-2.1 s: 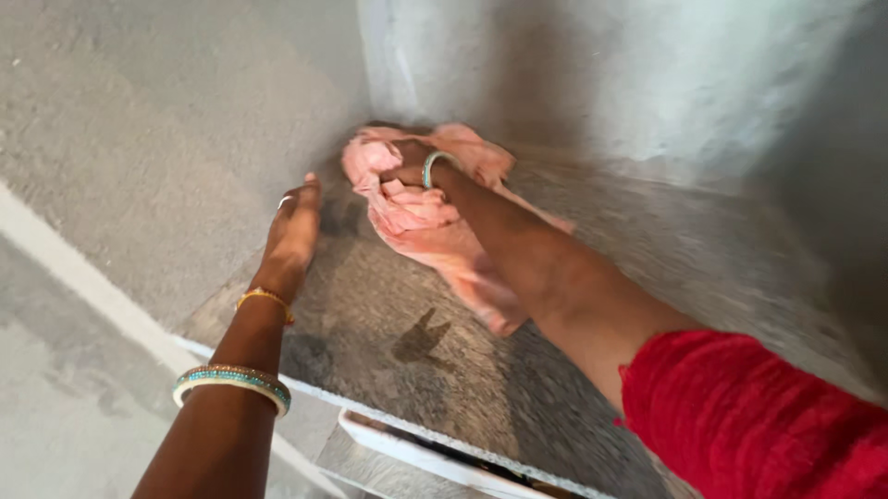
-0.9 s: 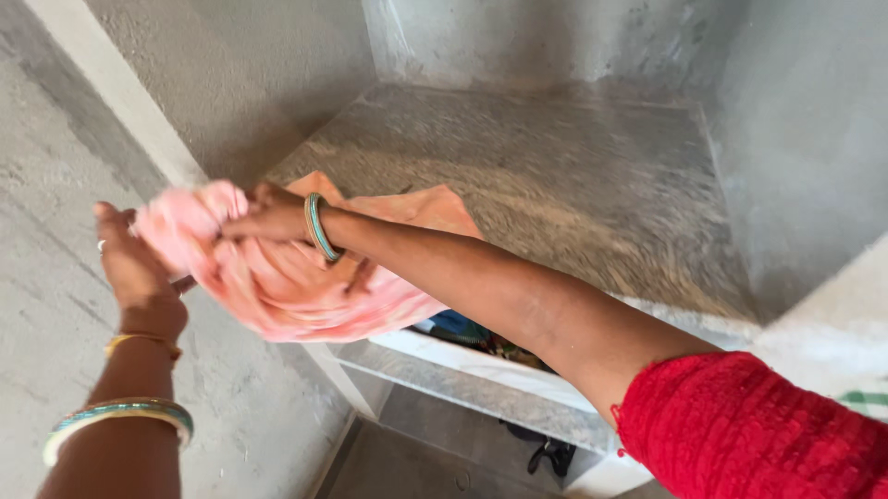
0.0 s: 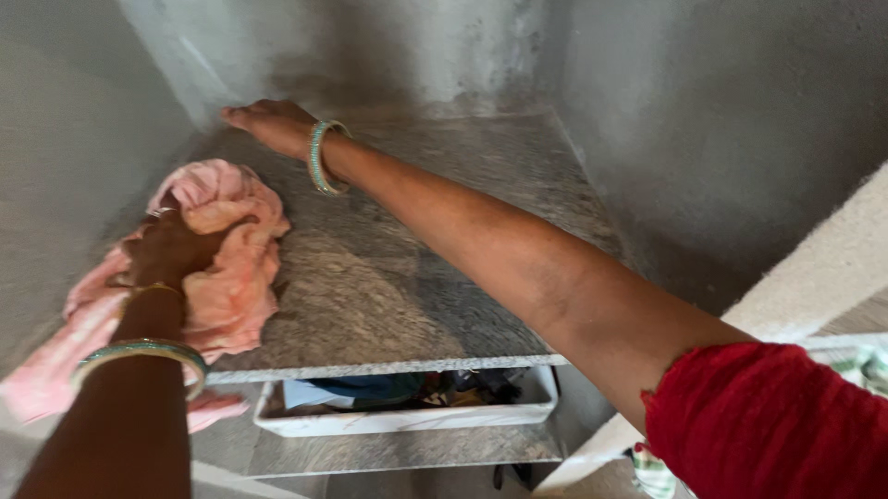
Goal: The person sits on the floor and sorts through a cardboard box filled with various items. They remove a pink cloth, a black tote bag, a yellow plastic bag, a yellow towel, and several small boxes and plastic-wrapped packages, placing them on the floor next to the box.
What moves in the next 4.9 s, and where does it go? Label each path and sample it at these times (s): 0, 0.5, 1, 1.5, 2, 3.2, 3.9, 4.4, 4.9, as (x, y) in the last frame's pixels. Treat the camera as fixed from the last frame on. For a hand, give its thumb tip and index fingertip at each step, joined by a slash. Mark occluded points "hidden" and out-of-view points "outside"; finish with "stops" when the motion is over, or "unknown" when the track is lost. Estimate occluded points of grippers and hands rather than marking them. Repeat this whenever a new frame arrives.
pink cloth: (201, 270) (260, 216) (368, 167) (432, 158) (487, 192) outside outside (833, 313) (832, 293)
left hand: (215, 219)/(153, 183) (278, 167)/(244, 143) (397, 131)/(378, 114) (502, 130)/(483, 117) (534, 181)/(520, 158) outside outside outside outside
right hand: (225, 116)/(238, 121) (310, 124)/(327, 127) (448, 92)/(464, 126) (493, 78)/(500, 106) (511, 139)/(519, 134) outside outside outside (843, 209)/(860, 180)

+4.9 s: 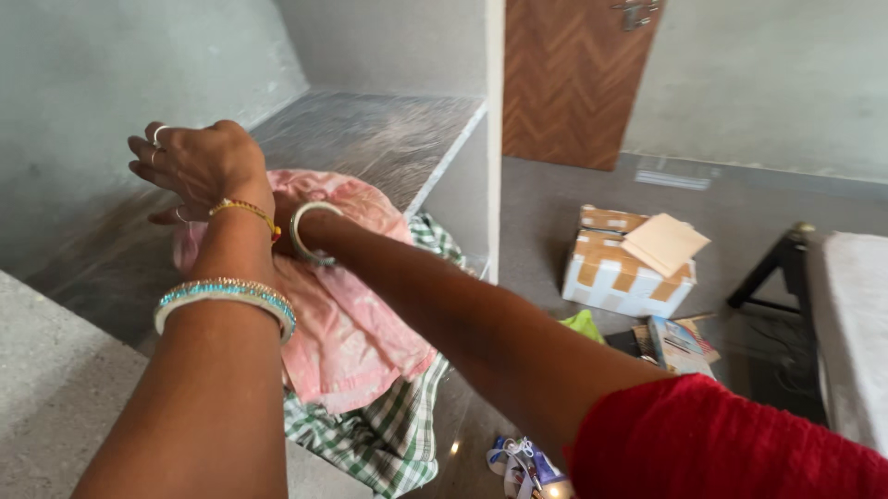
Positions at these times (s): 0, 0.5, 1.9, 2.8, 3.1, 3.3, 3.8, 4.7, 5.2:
pink cloth: (333, 291) (255, 288) (307, 166) (415, 143) (434, 184) (433, 224) (502, 329) (644, 363) (754, 376)
left hand: (202, 137)/(166, 133) (129, 187)/(86, 196) (271, 131)/(251, 122) (400, 168)/(399, 138) (424, 202)/(437, 160) (404, 224)/(420, 218) (466, 281)/(464, 266) (634, 298)/(609, 285) (750, 297)/(694, 288)
right hand: (272, 245)/(270, 214) (201, 265)/(193, 236) (272, 126)/(278, 104) (417, 102)/(438, 90) (462, 151)/(466, 151) (463, 202)/(469, 198) (520, 253)/(535, 253) (659, 316)/(695, 247) (731, 356)/(744, 303)

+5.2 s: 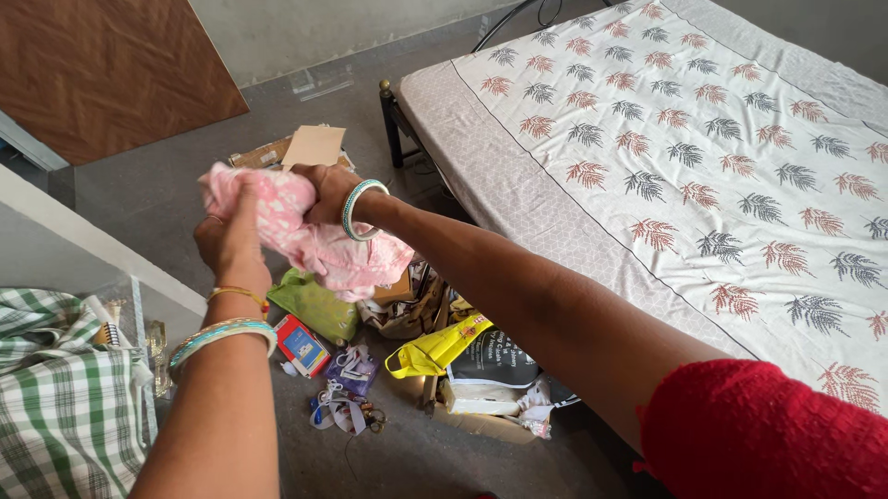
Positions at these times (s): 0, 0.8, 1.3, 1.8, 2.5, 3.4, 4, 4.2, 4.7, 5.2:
pink cloth: (305, 229) (321, 279) (334, 326) (350, 342) (376, 373) (393, 390) stops
black tote bag with white trim: (497, 360) (497, 360) (497, 360) (497, 360) (497, 360) (497, 360) (497, 360) (497, 360) (497, 360) (513, 348)
left hand: (250, 174)/(238, 191) (307, 251)/(286, 261) (325, 298)/(296, 297) (342, 317)/(321, 330) (371, 351)/(360, 349) (404, 352)/(407, 342) (430, 360)/(432, 354) (430, 362)/(432, 356) (446, 378)/(436, 371) (432, 356)/(429, 350)
right hand: (307, 223)/(292, 177) (326, 272)/(338, 253) (346, 341)/(361, 316) (357, 353)/(366, 332) (378, 357)/(378, 341) (402, 369)/(397, 362) (446, 414)/(443, 392) (447, 409)/(447, 390) (467, 378)/(469, 364) (495, 356)/(484, 339)

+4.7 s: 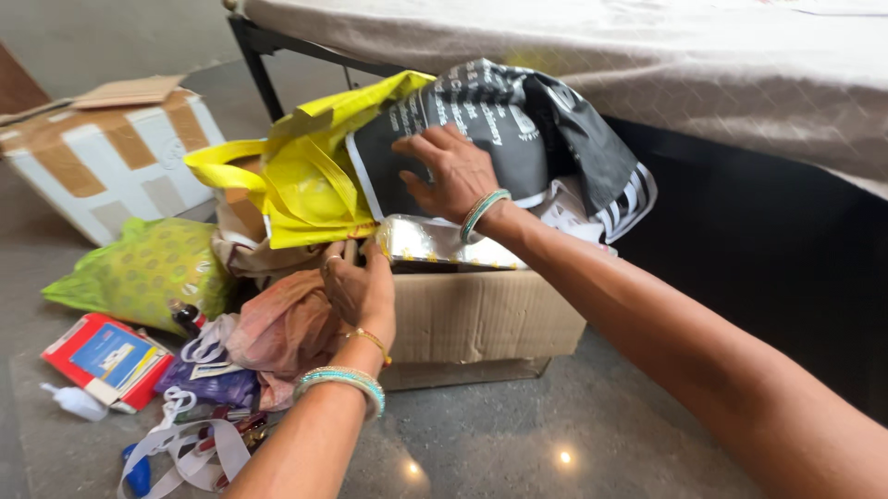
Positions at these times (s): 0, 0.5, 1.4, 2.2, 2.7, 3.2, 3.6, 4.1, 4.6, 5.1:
black tote bag with white trim: (486, 139) (478, 137) (217, 101) (243, 107) (133, 249) (70, 278) (110, 275) (189, 284) (198, 327) (203, 338)
left hand: (366, 239)/(348, 242) (338, 232)/(330, 224) (285, 172)/(185, 198) (142, 192)/(140, 199) (89, 254)/(101, 262) outside outside (38, 386)/outside (10, 252)/(12, 238) (152, 321)/(170, 288)
right hand: (402, 192)/(395, 154) (454, 188)/(422, 150) (232, 42)/(239, 42) (297, 33)/(272, 60) (186, 221)/(226, 156) (281, 175)/(291, 166) (298, 149)/(299, 110) (270, 78)/(251, 57) (204, 51)/(200, 34) (195, 53)/(211, 42)

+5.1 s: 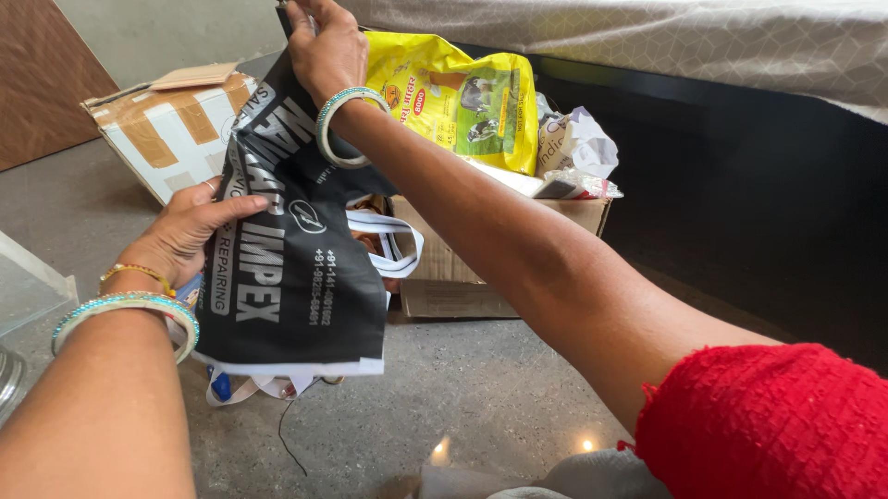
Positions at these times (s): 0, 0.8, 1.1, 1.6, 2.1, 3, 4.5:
black tote bag with white trim: (291, 229) (250, 234) (246, 229) (228, 194) (216, 254) (226, 258) (324, 259)
left hand: (261, 203)/(267, 190) (180, 212)/(168, 211) (171, 220)/(167, 234) (112, 199)/(162, 182) (153, 231)/(135, 221) (152, 237)/(135, 212) (271, 224)/(257, 217)
right hand: (288, 4)/outside (298, 158)/(286, 129) (282, 227)/(263, 210) (222, 259)/(226, 240) (171, 273)/(179, 246) (298, 206)/(297, 207) (363, 261)/(358, 228)

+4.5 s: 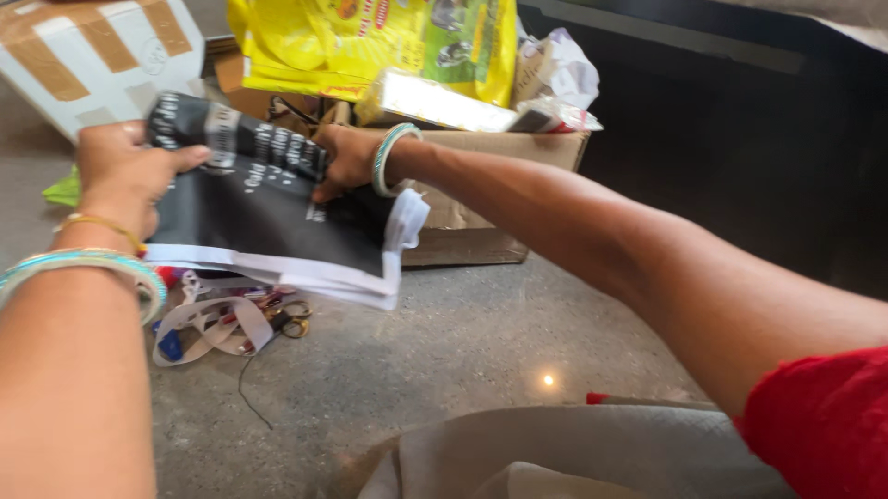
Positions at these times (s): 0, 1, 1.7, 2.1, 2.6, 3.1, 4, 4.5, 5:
black tote bag with white trim: (271, 201) (440, 209) (423, 186) (415, 183) (456, 231) (504, 264) (546, 253) (552, 248) (548, 258)
left hand: (201, 159)/(183, 150) (382, 178)/(366, 168) (367, 158)/(354, 146) (365, 160)/(352, 143) (399, 213)/(387, 218) (450, 242)/(427, 242) (564, 277)/(547, 234) (552, 271)/(540, 234) (484, 189)/(481, 173)
right hand: (317, 203)/(309, 166) (475, 191)/(480, 176) (460, 165)/(449, 156) (438, 157)/(433, 145) (476, 193)/(479, 173) (501, 254)/(508, 224) (565, 249)/(575, 226) (551, 241)/(562, 217) (520, 171)/(513, 166)

